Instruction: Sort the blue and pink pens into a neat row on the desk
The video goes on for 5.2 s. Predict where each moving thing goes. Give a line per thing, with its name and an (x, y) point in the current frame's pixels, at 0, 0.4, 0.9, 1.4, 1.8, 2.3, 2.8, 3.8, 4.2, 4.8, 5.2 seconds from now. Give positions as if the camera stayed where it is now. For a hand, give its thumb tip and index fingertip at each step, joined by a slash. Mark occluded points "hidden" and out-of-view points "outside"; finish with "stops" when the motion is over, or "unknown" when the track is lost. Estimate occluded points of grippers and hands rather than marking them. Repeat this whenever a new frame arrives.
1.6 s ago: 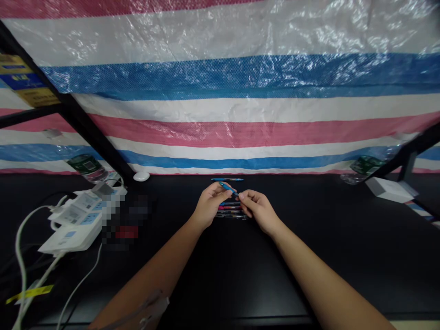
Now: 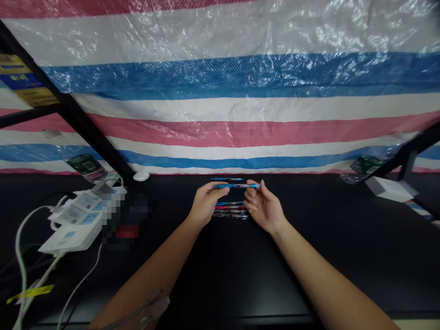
blue pen: (236, 186) (230, 186) (229, 198) stops
blue pen: (227, 180) (227, 180) (227, 180) (227, 180) (226, 179) (236, 182) (236, 180) (231, 185) (233, 187) (236, 190) (232, 191)
left hand: (229, 190)/(226, 183) (225, 188)/(223, 183) (229, 204)/(230, 196) (234, 221)/(236, 201) (235, 221)/(236, 201) (235, 222)/(237, 200) (234, 203)/(235, 195) (217, 180)/(219, 180) (219, 181)/(221, 181) (226, 186)/(225, 184) (227, 185)/(226, 184)
right hand: (260, 180)/(252, 182) (247, 187)/(244, 186) (241, 195)/(239, 198) (244, 188)/(242, 190) (239, 182)/(240, 174) (250, 184)/(248, 195) (252, 183)/(249, 190) (250, 184)/(243, 191) (243, 190)/(241, 190) (239, 196)/(243, 193) (237, 197)/(238, 194)

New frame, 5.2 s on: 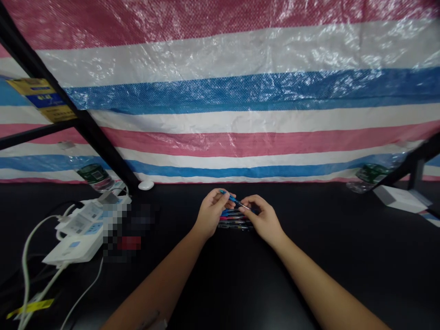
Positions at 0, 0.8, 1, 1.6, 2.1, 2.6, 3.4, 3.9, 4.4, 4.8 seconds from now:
blue pen: (236, 202) (224, 194) (223, 194) (231, 198) (224, 193) (236, 202) (236, 201) (236, 202) stops
left hand: (231, 195)/(229, 194) (220, 187)/(222, 192) (222, 188)/(221, 192) (235, 198)/(231, 196) (221, 188)/(219, 190) (237, 201)/(235, 199) (238, 203)/(238, 199) (238, 204)/(238, 200) stops
right hand: (241, 207)/(242, 204) (243, 204)/(239, 208) (243, 204)/(240, 207) (244, 206)/(239, 203) (247, 203)/(248, 200) (242, 207)/(242, 205) (242, 206)/(243, 215) (244, 203)/(244, 217) (241, 208)/(244, 212) (246, 203)/(244, 219)

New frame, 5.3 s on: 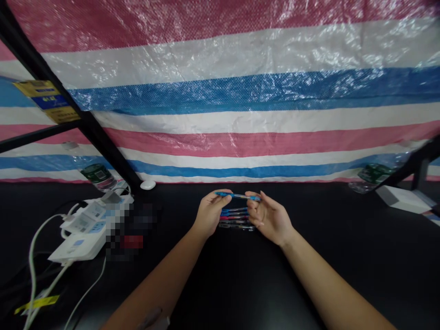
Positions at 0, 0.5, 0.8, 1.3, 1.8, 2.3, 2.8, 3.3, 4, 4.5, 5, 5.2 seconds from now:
blue pen: (234, 209) (234, 209) (234, 209) (234, 209) (234, 209) (234, 209) (234, 209) (236, 203) (238, 197) stops
blue pen: (238, 195) (241, 195) (240, 195) (239, 195) (234, 196) (232, 197) (233, 208) (237, 204) (237, 194) stops
blue pen: (234, 214) (234, 214) (234, 214) (234, 214) (234, 214) (234, 214) (234, 214) (236, 206) (238, 199) stops
pink pen: (234, 218) (234, 218) (234, 218) (234, 218) (234, 218) (234, 218) (234, 218) (236, 211) (238, 203) stops
clear gray pen: (236, 226) (236, 226) (236, 226) (236, 226) (236, 226) (236, 226) (236, 226) (237, 218) (238, 209) (239, 210) stops
clear gray pen: (235, 222) (235, 222) (235, 222) (235, 222) (235, 222) (235, 222) (235, 222) (236, 214) (238, 206) stops
left hand: (232, 197)/(230, 192) (233, 199)/(229, 193) (233, 200)/(230, 194) (233, 199)/(229, 193) (230, 196)/(227, 192) (228, 199)/(227, 196) (233, 214)/(235, 206) (232, 225)/(235, 204) (226, 211)/(232, 196) (234, 208)/(234, 202) (230, 211)/(232, 210) (230, 211)/(231, 212)
right hand: (259, 192)/(247, 195) (263, 191)/(253, 190) (263, 192)/(255, 190) (261, 193)/(254, 190) (255, 195)/(250, 195) (249, 198)/(246, 197) (245, 204)/(242, 205) (234, 226)/(234, 203) (242, 212)/(242, 193) (247, 206)/(248, 197) (246, 214)/(244, 213) (244, 217)/(244, 215)

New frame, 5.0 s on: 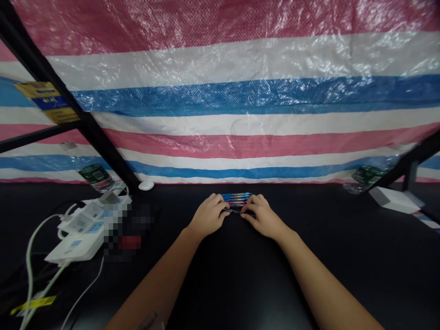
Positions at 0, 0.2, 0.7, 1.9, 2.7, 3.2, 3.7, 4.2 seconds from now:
clear gray pen: (234, 212) (236, 213) (238, 220) (233, 195) (229, 197) (229, 196) (228, 195) (225, 194)
left hand: (228, 211)/(230, 210) (227, 211)/(229, 212) (237, 220)/(236, 221) (222, 192)/(223, 189) (219, 189)/(219, 190) (226, 195)/(226, 192) (226, 195)/(225, 192) (222, 190)/(221, 193)
right hand: (243, 214)/(241, 213) (242, 218)/(241, 216) (243, 221)/(243, 221) (248, 195)/(248, 208) (245, 198)/(240, 208) (242, 201)/(240, 203) (239, 204)/(239, 203) (241, 205)/(236, 204)

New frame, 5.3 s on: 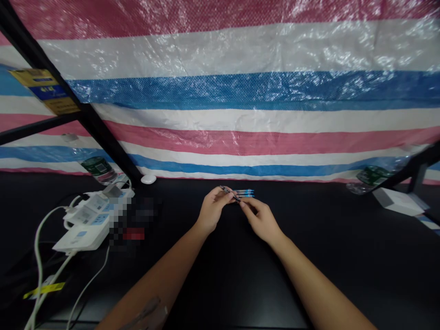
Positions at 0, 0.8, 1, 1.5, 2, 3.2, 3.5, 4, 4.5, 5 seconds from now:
clear gray pen: (231, 193) (225, 191) (226, 191) (225, 188) (222, 187) (231, 195) (222, 189) (232, 195) stops
left hand: (233, 193)/(231, 191) (221, 184)/(221, 188) (225, 188)/(228, 184) (228, 191)/(228, 186) (224, 186)/(224, 186) (236, 196)/(236, 194) (223, 186)/(221, 186) (233, 193)/(232, 192) (238, 200)/(240, 196) (238, 200)/(239, 195)
right hand: (242, 204)/(236, 202) (242, 204)/(239, 207) (242, 203)/(238, 207) (239, 206)/(238, 206) (240, 205)/(238, 205) (242, 205)/(239, 197) (248, 201)/(248, 196) (243, 204)/(243, 201) (242, 203)/(242, 202) (245, 198)/(242, 211)

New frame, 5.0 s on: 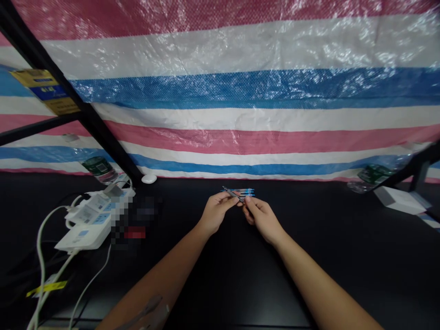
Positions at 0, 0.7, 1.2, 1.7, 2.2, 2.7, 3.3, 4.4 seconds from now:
clear gray pen: (234, 195) (234, 195) (235, 194) (241, 193) (242, 193) (241, 193) (234, 217) (235, 218)
left hand: (238, 199)/(239, 194) (237, 198)/(238, 194) (237, 198)/(240, 197) (232, 195)/(231, 190) (233, 196)/(231, 191) (232, 196)/(230, 191) (226, 192)/(226, 191) (224, 186)/(226, 183)
right hand: (245, 197)/(242, 210) (246, 196)/(239, 211) (243, 200)/(238, 210) (265, 187)/(249, 188) (268, 187)/(257, 186) (263, 189)/(256, 188) (242, 215)/(243, 217) (253, 191)/(255, 205)

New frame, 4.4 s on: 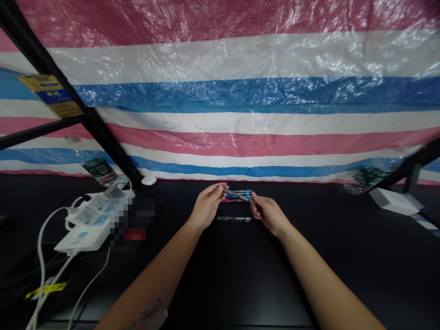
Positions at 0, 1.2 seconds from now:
right hand: (252, 193)/(254, 207) (248, 195)/(241, 198)

